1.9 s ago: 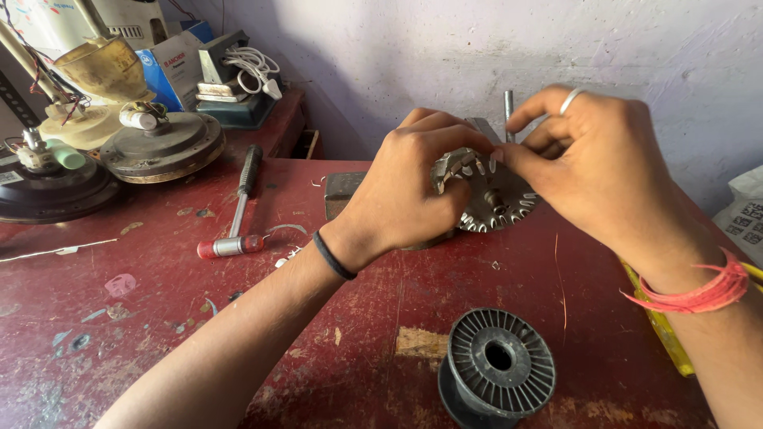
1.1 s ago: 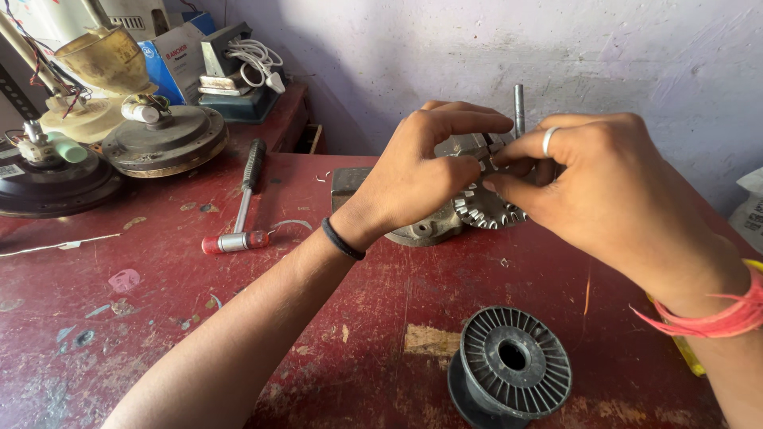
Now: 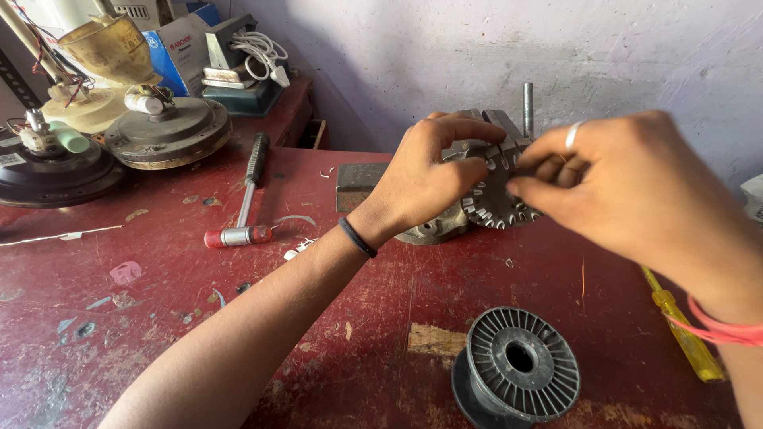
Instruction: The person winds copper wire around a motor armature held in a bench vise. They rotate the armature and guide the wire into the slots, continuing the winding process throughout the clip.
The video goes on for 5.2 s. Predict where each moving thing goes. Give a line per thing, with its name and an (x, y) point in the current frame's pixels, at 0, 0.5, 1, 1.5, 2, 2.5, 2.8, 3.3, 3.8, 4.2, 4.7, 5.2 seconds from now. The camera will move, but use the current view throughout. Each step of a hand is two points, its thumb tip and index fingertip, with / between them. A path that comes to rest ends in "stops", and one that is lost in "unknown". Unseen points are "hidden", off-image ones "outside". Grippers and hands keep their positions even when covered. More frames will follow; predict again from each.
thin copper wire: (583, 274) (597, 265) (603, 269) (607, 283) (612, 293) (612, 297) (605, 288) (619, 287) (621, 293) (613, 285) (614, 286) (625, 290)
left hand: (475, 168)/(496, 135) (470, 170)/(501, 140) (469, 165)/(499, 142) (507, 170)/(493, 150) (509, 177)/(496, 148) (515, 180)/(499, 146) (514, 180)/(500, 147) (515, 180)/(500, 146) (516, 175)/(502, 145) (479, 163)/(504, 124) (473, 157)/(504, 119) (472, 153)/(501, 116)
right hand: (522, 182)/(524, 162) (554, 162)/(555, 150) (554, 177)/(553, 165) (554, 197)/(561, 189) (554, 210)/(558, 206) (541, 218)/(549, 210) (524, 209)/(549, 195) (541, 166)/(538, 155) (544, 162)/(540, 150) (534, 162)/(540, 159) (543, 161)/(544, 157) (534, 166)/(536, 156)

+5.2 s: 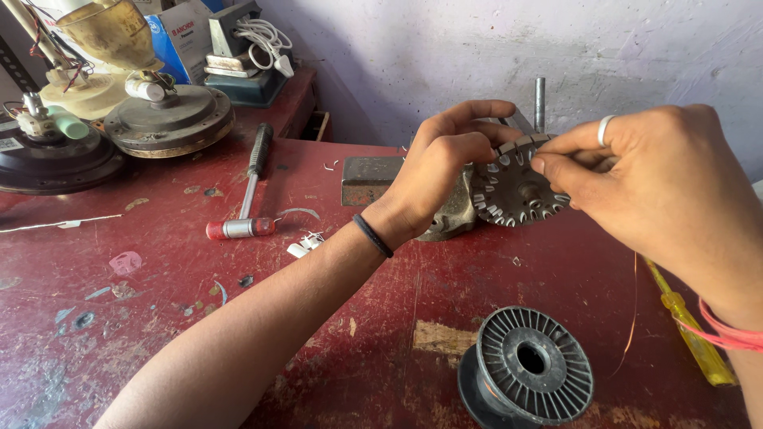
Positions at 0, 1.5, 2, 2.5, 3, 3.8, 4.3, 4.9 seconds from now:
thin copper wire: (635, 292) (642, 302) (658, 312) (659, 323) (659, 327) (654, 325) (645, 304) (645, 304)
left hand: (482, 149)/(511, 111) (527, 167)/(511, 111) (524, 170)/(518, 115) (527, 169)/(518, 114) (525, 172)/(517, 109) (515, 176)/(513, 108) (524, 170)/(513, 111) (513, 170)/(506, 111)
right hand: (545, 164)/(548, 154) (550, 171)/(551, 155) (557, 182)/(562, 170) (566, 200)/(561, 190) (565, 210)/(562, 201) (561, 214)/(565, 189) (542, 167)/(527, 127) (539, 163)/(524, 141)

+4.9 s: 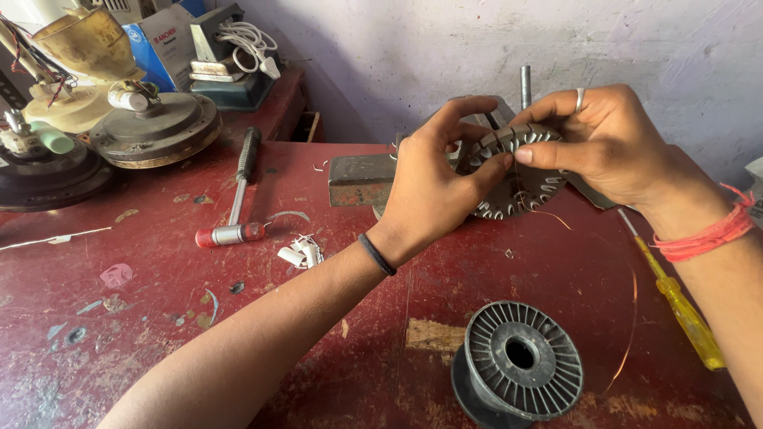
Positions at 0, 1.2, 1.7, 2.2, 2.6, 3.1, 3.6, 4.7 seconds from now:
thin copper wire: (634, 292) (630, 307) (597, 333) (593, 320) (586, 316) (519, 264) (550, 278) (495, 264)
left hand: (502, 161)/(491, 101) (504, 162)/(483, 99) (499, 164)/(477, 98) (437, 215)/(435, 196) (422, 288)/(446, 255) (466, 407)/(498, 299) (472, 409)/(495, 346) (467, 391)/(494, 351)
right hand: (529, 152)/(512, 131) (551, 211)/(538, 197) (547, 266)/(546, 267) (570, 267)/(569, 251) (572, 254)/(569, 253) (518, 313)/(507, 308) (613, 221)/(613, 190) (537, 164)/(532, 104)

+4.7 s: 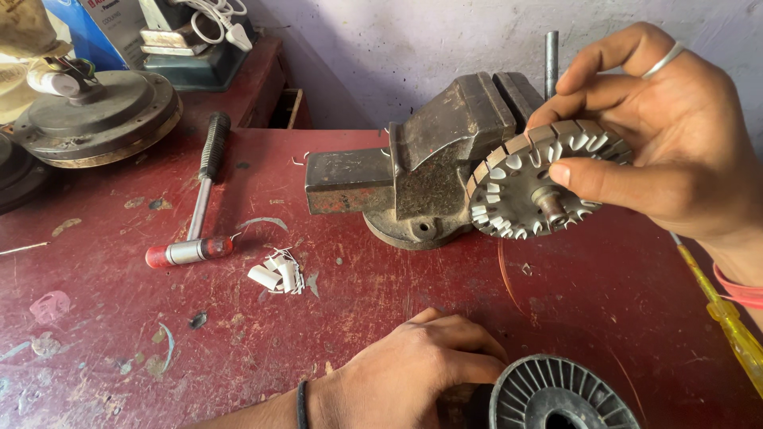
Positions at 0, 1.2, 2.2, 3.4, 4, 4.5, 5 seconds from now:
round slotted motor armature: (547, 180) (544, 180) (545, 190) (527, 179) stops
thin copper wire: (513, 292) (508, 274) (493, 256) hidden (662, 259) (667, 270) (645, 289)
black plastic wire spool: (558, 412) (554, 410) outside stops
left hand: outside/(507, 386) outside/(505, 386) (499, 147)/(525, 125) (473, 269)/(553, 203) (521, 155)/(524, 133) (539, 137)/(506, 123) (538, 135)/(514, 118)
right hand: (568, 166)/(565, 87) (581, 151)/(576, 75) (526, 306)/(538, 279) (632, 394)/(602, 374) (616, 145)/(629, 97) (547, 189)/(545, 153) (523, 174)/(520, 161)

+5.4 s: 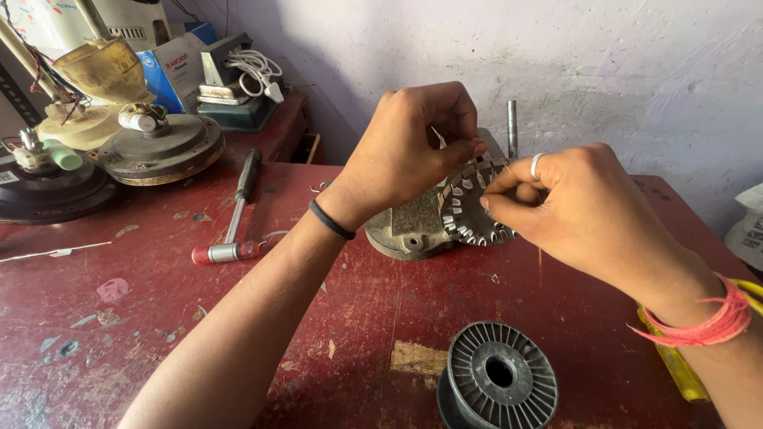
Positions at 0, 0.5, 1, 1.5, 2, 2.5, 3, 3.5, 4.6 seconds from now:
thin copper wire: (540, 265) (537, 263) (560, 276) (560, 281) (558, 280) (567, 297) (585, 318) (577, 309) (595, 303)
left hand: (483, 146)/(467, 134) (480, 150)/(467, 145) (475, 157)/(487, 150) (463, 160)/(480, 154) (490, 204)/(483, 166) (485, 195)/(487, 168) (469, 189)/(493, 156) (469, 192)/(491, 149) (477, 191)/(485, 139)
right hand: (486, 202)/(492, 197) (495, 202)/(505, 197) (507, 199)/(530, 222) (516, 208)/(547, 242) (520, 211)/(543, 242) (513, 234)/(559, 269) (537, 252)/(593, 266) (536, 245)/(573, 267) (508, 196)/(513, 190)

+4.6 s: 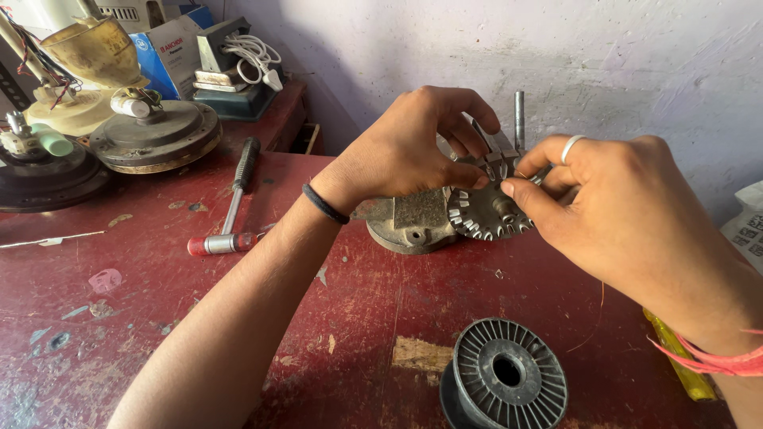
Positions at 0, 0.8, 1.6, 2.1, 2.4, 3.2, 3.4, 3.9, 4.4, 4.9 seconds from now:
thin copper wire: (602, 300) (602, 308) (605, 312) (603, 315) (601, 313) (593, 312) (589, 312) (587, 311) (594, 309) (575, 303)
left hand: (482, 184)/(492, 131) (482, 190)/(494, 127) (489, 192)/(481, 154) (492, 190)/(488, 152) (479, 189)/(480, 153) (453, 166)/(493, 148) (451, 167)/(488, 154) (455, 166)/(489, 157) (454, 176)/(490, 161) (454, 166)/(496, 153)
right hand: (515, 190)/(519, 184) (515, 198)/(521, 196) (514, 202)/(525, 204) (515, 203)/(526, 205) (519, 205)/(528, 198) (496, 186)/(502, 186) (496, 186)/(503, 186) (500, 190)/(502, 186) (508, 188)/(507, 175) (494, 195)/(499, 182)

